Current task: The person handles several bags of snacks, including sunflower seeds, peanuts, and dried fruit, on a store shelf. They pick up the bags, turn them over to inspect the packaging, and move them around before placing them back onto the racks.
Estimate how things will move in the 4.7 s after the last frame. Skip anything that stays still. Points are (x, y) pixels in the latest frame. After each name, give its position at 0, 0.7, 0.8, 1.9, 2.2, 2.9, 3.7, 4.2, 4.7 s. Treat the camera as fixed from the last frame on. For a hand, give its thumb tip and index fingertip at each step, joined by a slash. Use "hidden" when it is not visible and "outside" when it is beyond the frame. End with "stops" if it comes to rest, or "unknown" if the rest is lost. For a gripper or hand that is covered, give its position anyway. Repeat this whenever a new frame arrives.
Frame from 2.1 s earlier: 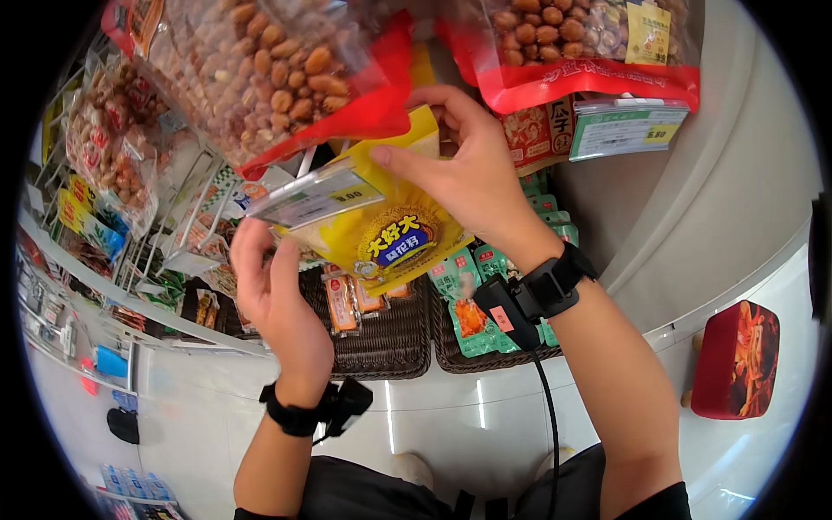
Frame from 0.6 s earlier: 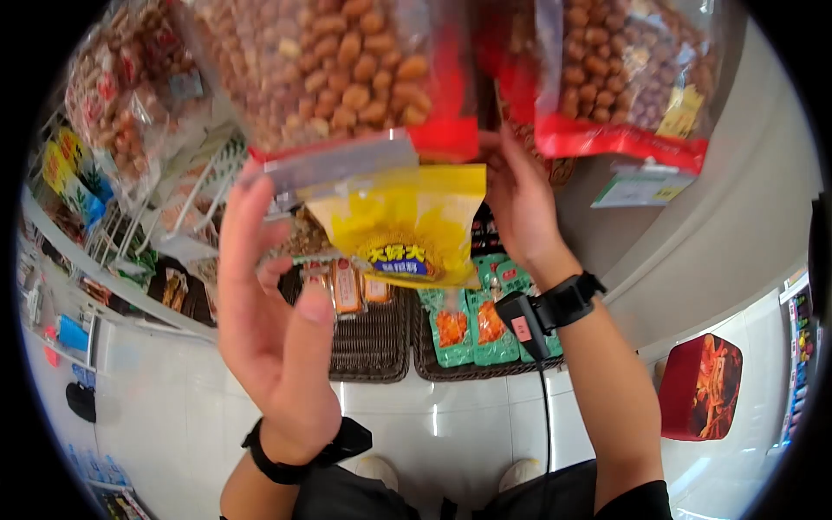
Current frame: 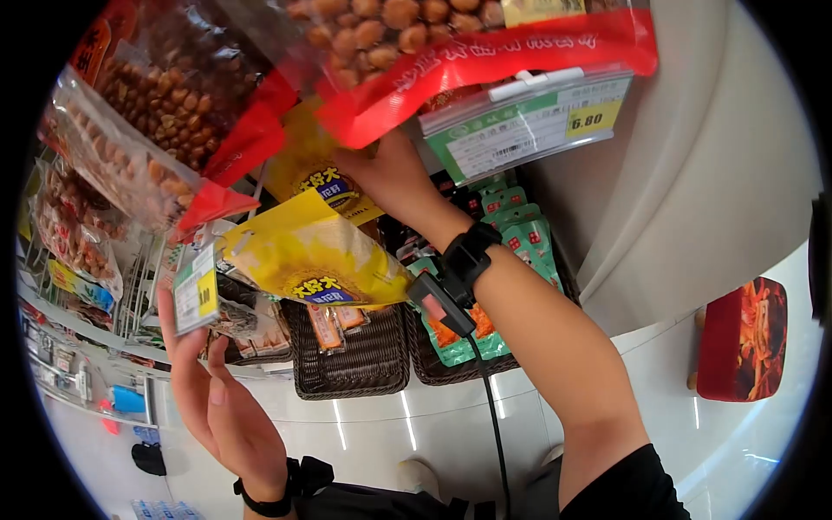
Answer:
yellow sunflower seed bag: (318, 166) (328, 157) (326, 156) (321, 192) (314, 187) (306, 167) stops
yellow sunflower seed bag: hidden hidden hidden hidden hidden (313, 116) (307, 141) (317, 124) (333, 121)
left hand: (210, 382)/(190, 314) (277, 362)/(265, 329) (278, 361)/(269, 328) (292, 347)/(288, 324) (291, 350)/(286, 326) (291, 352)/(287, 328) (271, 360)/(267, 339) (274, 367)/(271, 347) (279, 375)/(276, 353)
right hand: (332, 159)/(340, 123) (318, 204)/(332, 154) (321, 207)/(334, 157) (349, 244)/(348, 193) (347, 242)/(348, 193) (365, 191)/(363, 172) (358, 163)/(359, 145) (365, 177)/(365, 148) (372, 193)/(367, 153)

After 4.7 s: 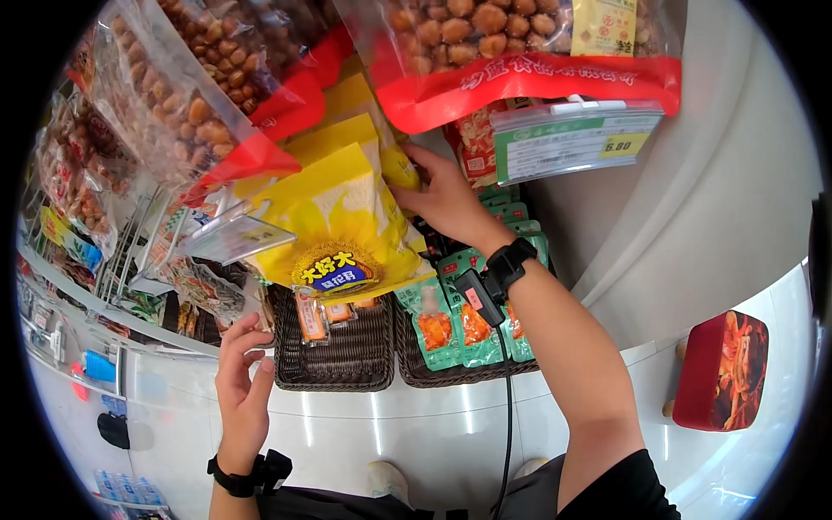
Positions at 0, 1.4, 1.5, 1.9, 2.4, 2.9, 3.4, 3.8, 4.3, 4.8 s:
yellow sunflower seed bag: (358, 110) (362, 180) (362, 180) (362, 180) (362, 180) (362, 180) (362, 180) (362, 180) hidden hidden
red and tan sunflower seed bag: (476, 146) (476, 146) (476, 146) (476, 146) (476, 146) (476, 146) (476, 146) (476, 146) (476, 146) (497, 99)
left hand: (270, 358)/(269, 335) (274, 349)/(275, 329) (276, 347)/(277, 328) (276, 342)/(279, 323) (277, 344)/(281, 327) (277, 350)/(278, 333) (276, 359)/(276, 343) (274, 376)/(273, 358) (368, 409)/(374, 386) (416, 412)/(423, 397)
right hand: (387, 188)/(386, 148) (408, 165)/(411, 151) unknown

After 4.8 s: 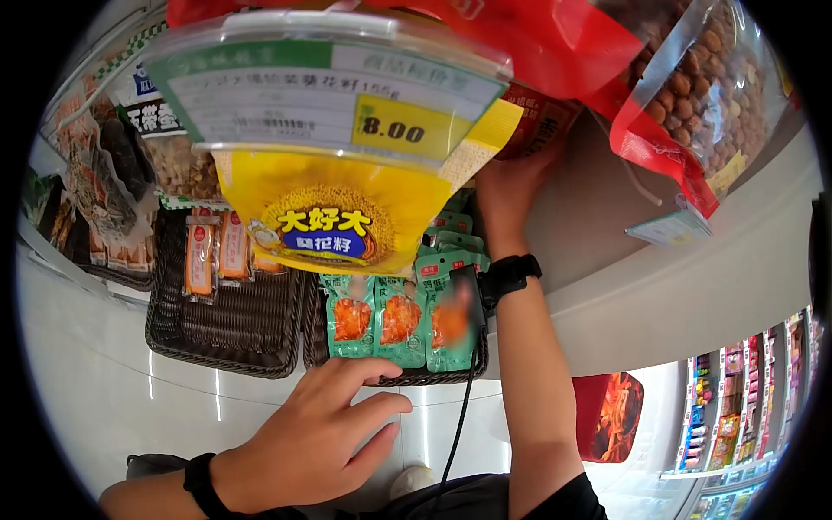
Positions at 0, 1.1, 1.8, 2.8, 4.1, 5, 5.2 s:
red and tan sunflower seed bag: (530, 123) (540, 168) (556, 219) (567, 240) (560, 231) stops
red and tan sunflower seed bag: hidden hidden hidden (506, 133) (506, 133) (522, 153) (522, 164)
left hand: (388, 430)/(400, 412) (401, 433)/(414, 418) (503, 316)/(458, 233) (506, 299)/(493, 248) (446, 179)/(420, 141) (472, 190)/(472, 160) (481, 211)/(475, 179)
right hand: (464, 131)/(559, 119) (507, 180)/(591, 153) (519, 233)/(603, 196) (517, 269)/(618, 225) (526, 430)/(530, 432) (516, 422)/(516, 421) (510, 422)/(508, 422)

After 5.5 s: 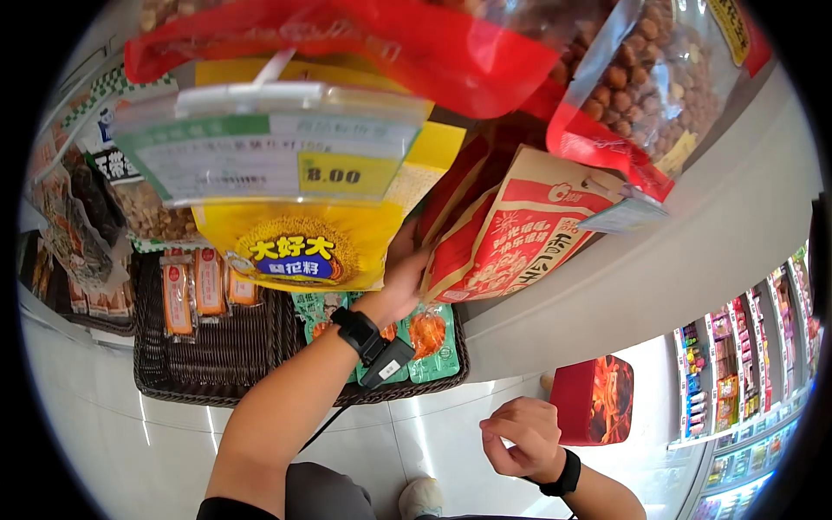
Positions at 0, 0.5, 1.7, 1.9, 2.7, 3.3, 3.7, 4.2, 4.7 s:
red and tan sunflower seed bag: (465, 182) (467, 184) (465, 183) (461, 183) (448, 212) (448, 212) hidden hidden hidden
left hand: (445, 235)/(443, 210) (446, 237)/(434, 212) (436, 237)/(424, 213) (436, 235)/(424, 209) (416, 256)/(418, 241) (140, 380)/(141, 361) (51, 306)/(53, 282) (61, 143)/(68, 114) (109, 117)/(127, 90)
right hand: (486, 425)/(484, 423) (479, 435)/(474, 431) (460, 262)/(569, 219) unknown

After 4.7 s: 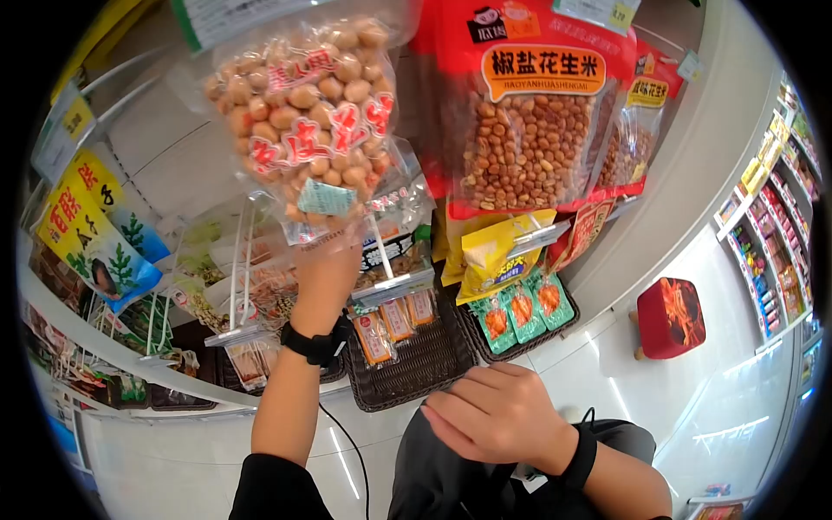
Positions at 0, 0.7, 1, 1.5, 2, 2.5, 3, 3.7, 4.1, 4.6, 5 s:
green-checked broad bean bag: (387, 257) (399, 271) (405, 288) (404, 299) stops
green-checked broad bean bag: hidden hidden (411, 230) (411, 230) (411, 230) (404, 236) (395, 234) (393, 234) (388, 236) (409, 245) (411, 251)
left hand: (358, 232)/(358, 213) (362, 247)/(363, 235) (371, 263)/(369, 257) (374, 277)/(371, 270) (370, 278)/(369, 268) (320, 223)/(326, 213) (337, 228)/(321, 229) (363, 213)/(343, 226) (358, 217)/(347, 213) (362, 244)/(362, 242) (359, 249)/(365, 246)
right hand: (438, 410)/(444, 406) (455, 432)/(463, 424) (457, 423)/(464, 418) (450, 422)/(456, 418) (458, 426)/(465, 421) (461, 435)/(470, 431) (456, 439)/(466, 436) (450, 398)/(456, 397) (457, 399)/(465, 399) (451, 406)/(469, 406) (450, 405)/(470, 407)

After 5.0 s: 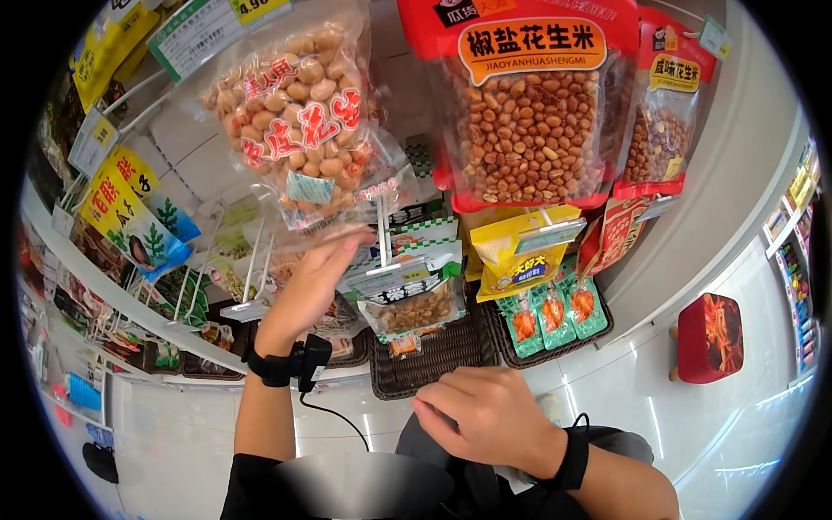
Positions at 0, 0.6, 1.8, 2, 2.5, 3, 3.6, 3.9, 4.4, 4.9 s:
left hand: (356, 237)/(372, 235) (356, 236)/(372, 240) (364, 228)/(374, 238) (363, 248)/(371, 241) (260, 259)/(269, 252) (280, 210)/(284, 195) (294, 211)/(298, 196) (297, 212)/(302, 196) (292, 218)/(297, 202) (306, 247)/(325, 220)
right hand: (421, 401)/(443, 406) (418, 404)/(428, 404) (412, 405)/(432, 410) (411, 406)/(431, 410) (411, 409)/(429, 412) (427, 404)/(446, 406) (439, 400)/(459, 403) stops

